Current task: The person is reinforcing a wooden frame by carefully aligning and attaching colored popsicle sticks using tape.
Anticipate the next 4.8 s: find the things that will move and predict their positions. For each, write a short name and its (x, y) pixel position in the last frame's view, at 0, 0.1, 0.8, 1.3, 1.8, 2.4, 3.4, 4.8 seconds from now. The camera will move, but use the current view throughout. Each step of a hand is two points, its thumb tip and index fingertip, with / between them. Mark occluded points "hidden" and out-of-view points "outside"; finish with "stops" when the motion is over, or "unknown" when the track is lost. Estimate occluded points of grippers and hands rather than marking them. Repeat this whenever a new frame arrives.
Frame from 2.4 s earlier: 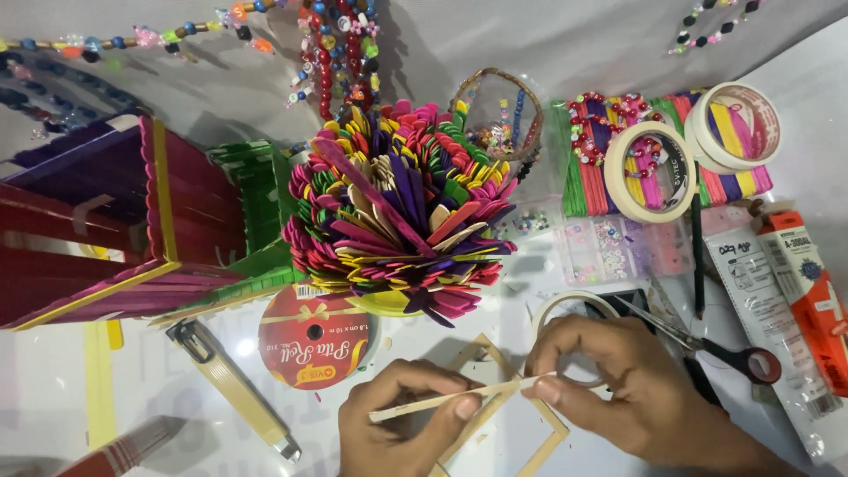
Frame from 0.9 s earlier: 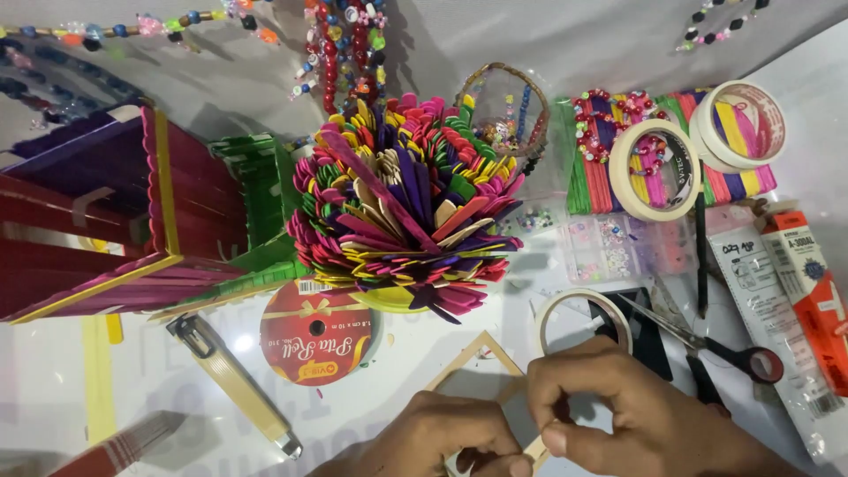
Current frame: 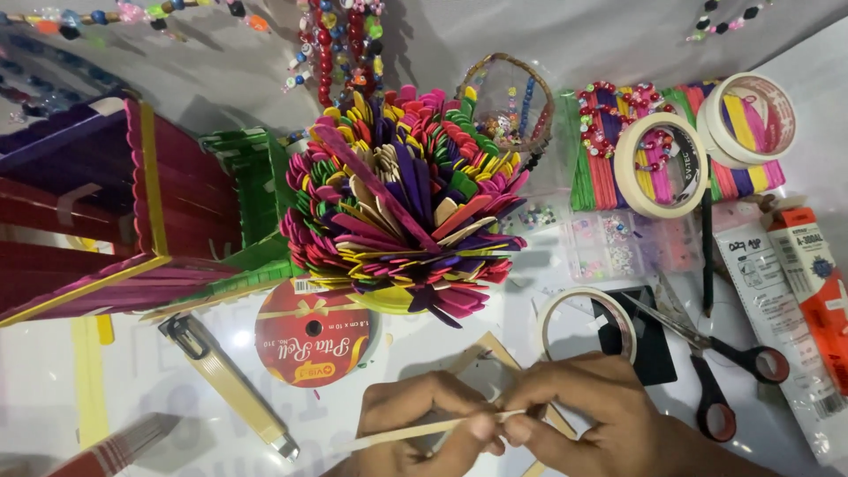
plain popsicle stick with white-taped ends: (431, 428) (427, 426) (462, 446) (441, 427) (434, 410) (441, 426) (437, 430) (517, 463)
left hand: (499, 415)/(491, 426) (486, 409)/(490, 431) (510, 425)/(499, 428) (512, 428)/(515, 435) (498, 412)/(495, 424) (503, 413)/(500, 438) (495, 413)/(500, 426) (506, 460)/(506, 462)
right hand: (506, 420)/(506, 413) (511, 414)/(506, 419) (525, 411)/(515, 414) (515, 431)/(522, 437) (520, 412)/(509, 418) (511, 422)/(521, 434) (510, 416)/(513, 417) (530, 432)/(526, 421)

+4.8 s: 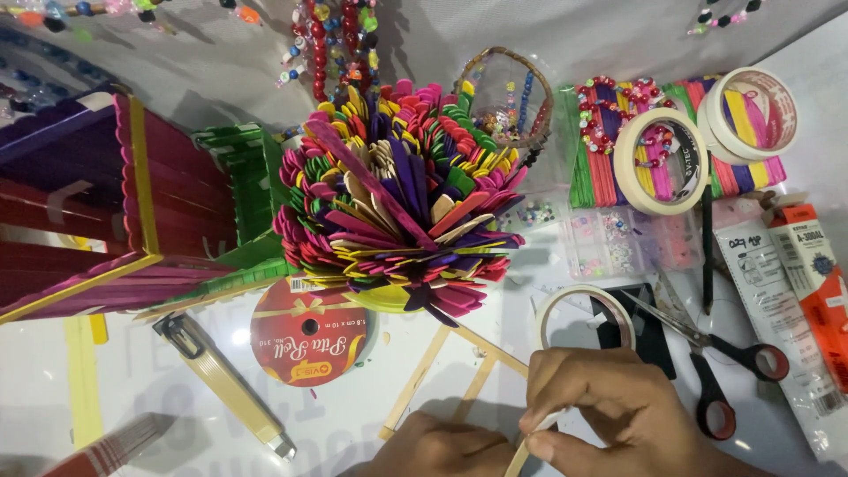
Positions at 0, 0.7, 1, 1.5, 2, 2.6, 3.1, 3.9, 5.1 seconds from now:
plain popsicle stick with white-taped ends: (517, 464) (525, 459) (524, 462) (517, 450) (547, 437) (479, 422) (512, 454) (402, 387) (425, 410)
left hand: (505, 460)/(506, 462) (512, 472)/outside (508, 468)/outside outside (509, 472)/outside (458, 406)/(464, 391) (518, 448)/(504, 460) (457, 374)/(473, 354) (475, 392)/(488, 374)
right hand: (530, 433)/(525, 422) (565, 410)/(526, 419) (544, 428)/(535, 425) (562, 435)/(520, 407) (592, 389)/(567, 416) (508, 471)/(529, 458) (533, 431)/(511, 398) (482, 379)/(481, 357) (522, 395)/(501, 385)

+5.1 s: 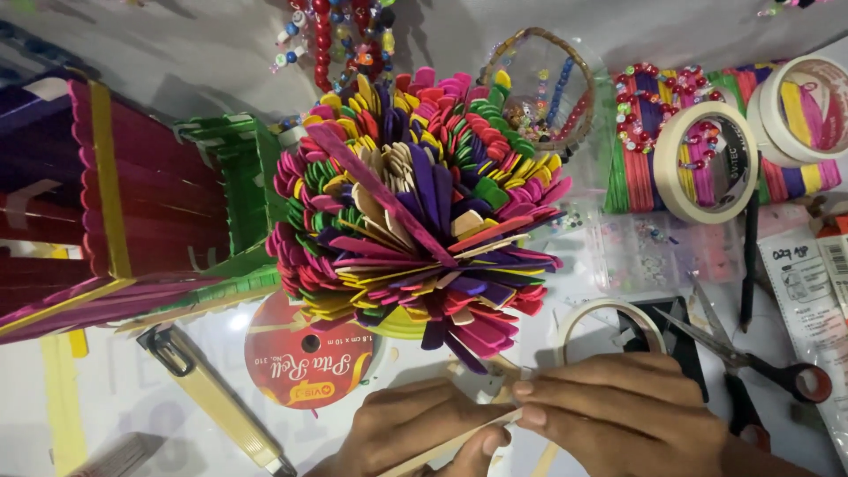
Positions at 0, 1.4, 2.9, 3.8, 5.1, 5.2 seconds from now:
plain popsicle stick with white-taped ends: (440, 450) (499, 463) (530, 471) (517, 462) (520, 431) (521, 425)
left hand: (498, 435)/(511, 409) (518, 451)/(528, 412) (540, 454)/(529, 476) (529, 453)/(532, 446) (537, 431)/(513, 437) (531, 429)/(513, 432)
right hand: (551, 439)/(525, 421) (534, 425)/(547, 398) (533, 464)/(538, 438) (532, 472)/(536, 442) (527, 421)/(532, 423) (527, 425)/(533, 419)

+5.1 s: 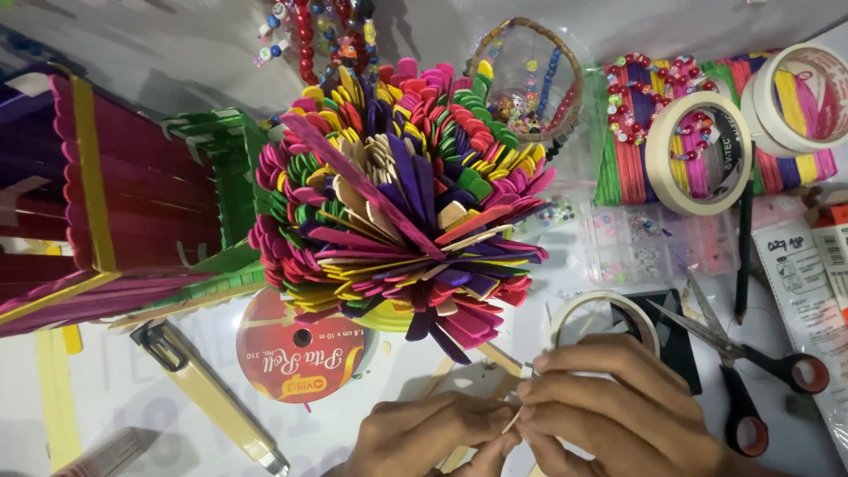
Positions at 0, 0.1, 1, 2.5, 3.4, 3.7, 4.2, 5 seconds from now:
plain popsicle stick with white-taped ends: (509, 424) (510, 418) (532, 360) (533, 341) (527, 343) (525, 343) (519, 357) (521, 353)
left hand: (526, 424)/(502, 430) (520, 422)/(502, 425) (520, 433)/(505, 424) (504, 416)/(507, 410) (514, 418)/(512, 403) (511, 420)/(510, 407) (515, 422)/(507, 419) (513, 428)/(510, 411)
right hand: (515, 414)/(521, 416) (516, 418)/(522, 412) (545, 455)/(515, 430) (527, 421)/(514, 409) (528, 425)/(514, 401) stops

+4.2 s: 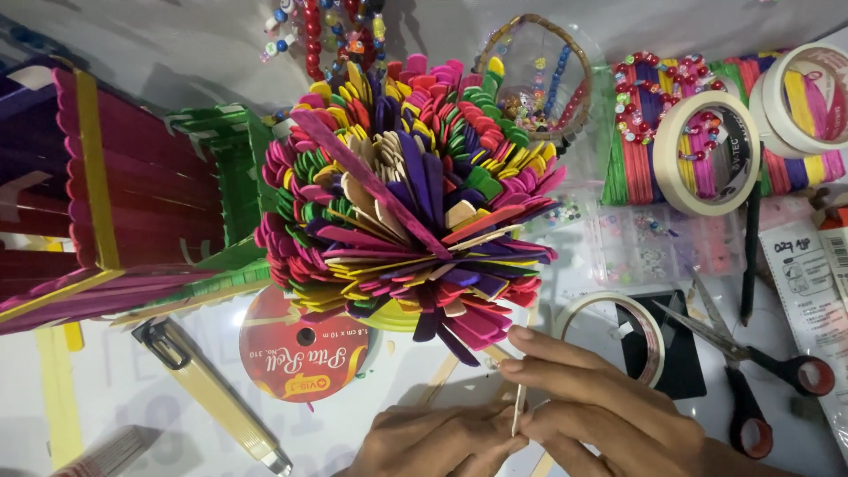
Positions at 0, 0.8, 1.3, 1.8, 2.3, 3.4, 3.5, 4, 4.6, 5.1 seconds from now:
plain popsicle stick with white-taped ends: (525, 360) (527, 356) (534, 354) (540, 360) (542, 361) (551, 359) (551, 359) (553, 358) (559, 362) (566, 361)
left hand: (520, 426)/(512, 423) (519, 432)/(516, 415) (525, 427)/(513, 430) (523, 430)/(531, 427) (520, 444)/(518, 434) (518, 472)/(531, 440) (519, 472)/(530, 439) (521, 455)/(525, 433) (516, 434)/(521, 442) outside/(513, 457)
right hand: (541, 433)/(521, 423) (538, 434)/(516, 414) (530, 435)/(542, 421) (545, 423)/(595, 465) (542, 425)/(580, 456) (552, 447)/(579, 471) (553, 456)/outside (552, 446)/(531, 394) (618, 422)/(542, 370) outside/(520, 396)

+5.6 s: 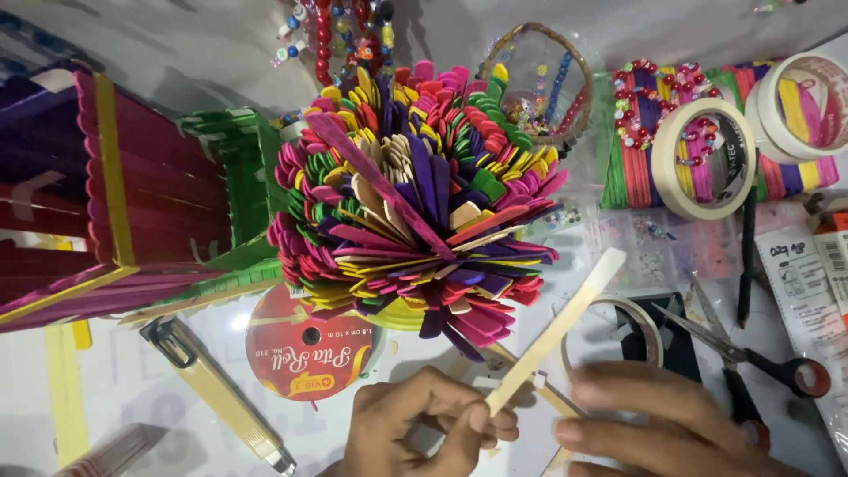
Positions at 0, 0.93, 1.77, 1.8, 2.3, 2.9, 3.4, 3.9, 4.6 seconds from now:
plain popsicle stick with white-taped ends: (546, 344) (571, 351) (507, 390) (502, 392) (488, 408) (511, 386) (531, 367) (524, 365) (532, 373)
right hand: outside/(561, 435) (593, 331)/(569, 341) (518, 396)/(521, 388) (517, 401)/(520, 390) (518, 433)/(502, 424) (592, 400)/(552, 362) (576, 412)/(545, 363) (550, 357)/(551, 353) (550, 364)/(557, 360)

